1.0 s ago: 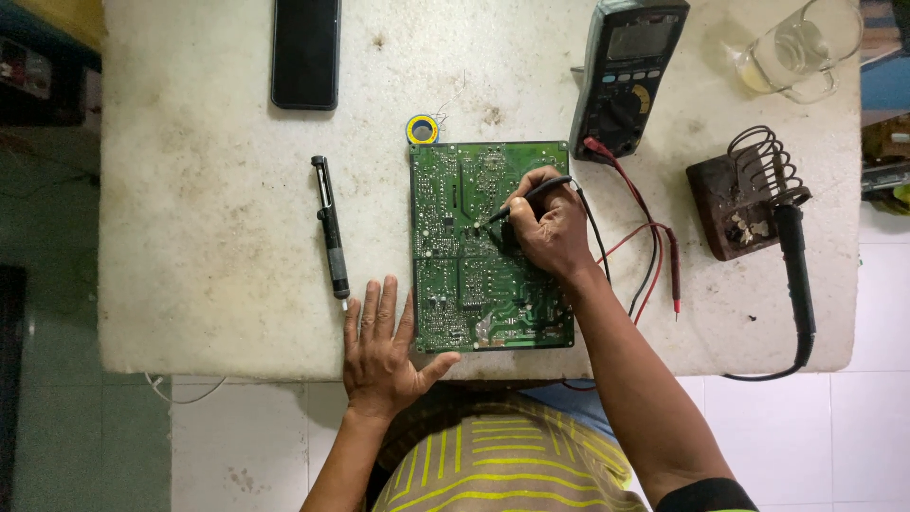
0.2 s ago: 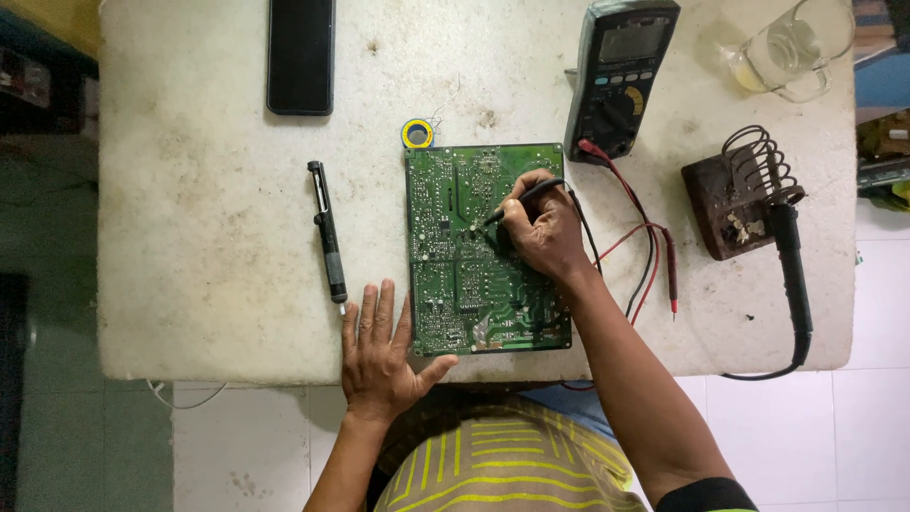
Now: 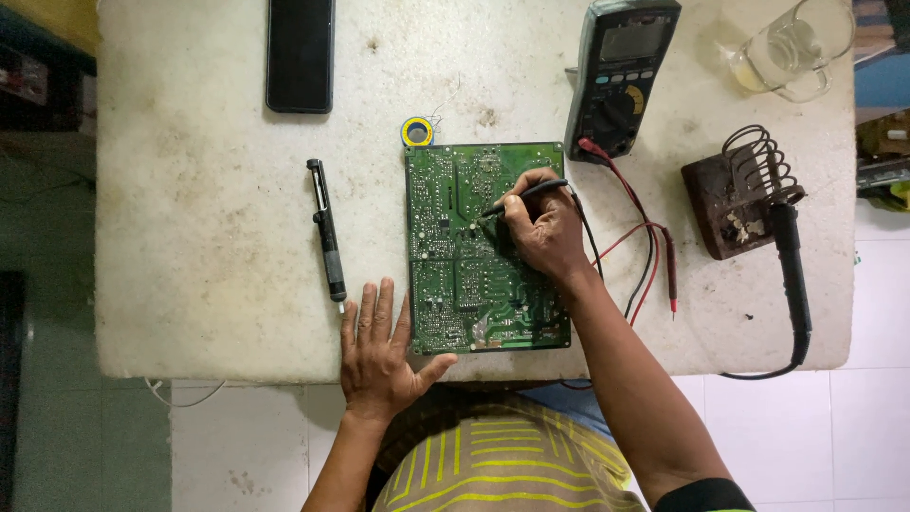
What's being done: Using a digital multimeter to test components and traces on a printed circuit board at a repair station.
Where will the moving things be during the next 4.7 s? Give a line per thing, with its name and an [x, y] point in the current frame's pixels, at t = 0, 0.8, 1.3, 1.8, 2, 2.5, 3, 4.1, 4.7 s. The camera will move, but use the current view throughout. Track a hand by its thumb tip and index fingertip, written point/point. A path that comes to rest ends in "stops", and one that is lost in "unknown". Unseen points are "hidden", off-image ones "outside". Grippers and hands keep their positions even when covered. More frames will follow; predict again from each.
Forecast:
black multimeter test probe: [522, 198] [521, 197] [518, 205] [520, 204] [523, 202] [525, 204] [525, 202] [537, 246] [549, 232]
right hand: [512, 195]/[517, 192] [508, 197]/[513, 195] [507, 203]/[511, 200] [508, 204]/[512, 201] [510, 203]/[513, 199] [515, 201]/[519, 199] [516, 198]/[520, 195] [518, 247]/[528, 241] [536, 228]/[546, 224]

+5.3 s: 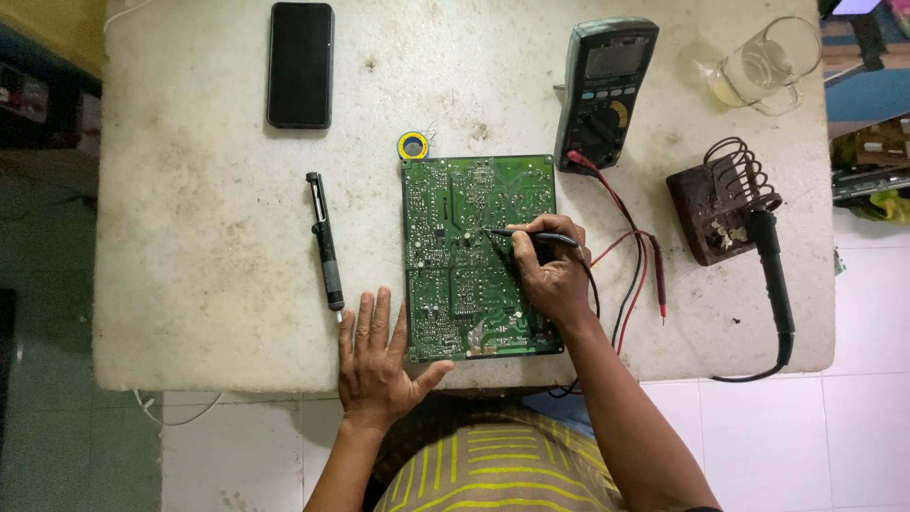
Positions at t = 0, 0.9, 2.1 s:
black multimeter test probe: [532, 235] [546, 228] [610, 229]
left hand: [452, 364]/[407, 302] [452, 364]/[406, 302] [517, 297]/[501, 248]
right hand: [523, 234]/[532, 230] [537, 227]/[548, 223] [609, 225]/[600, 221]

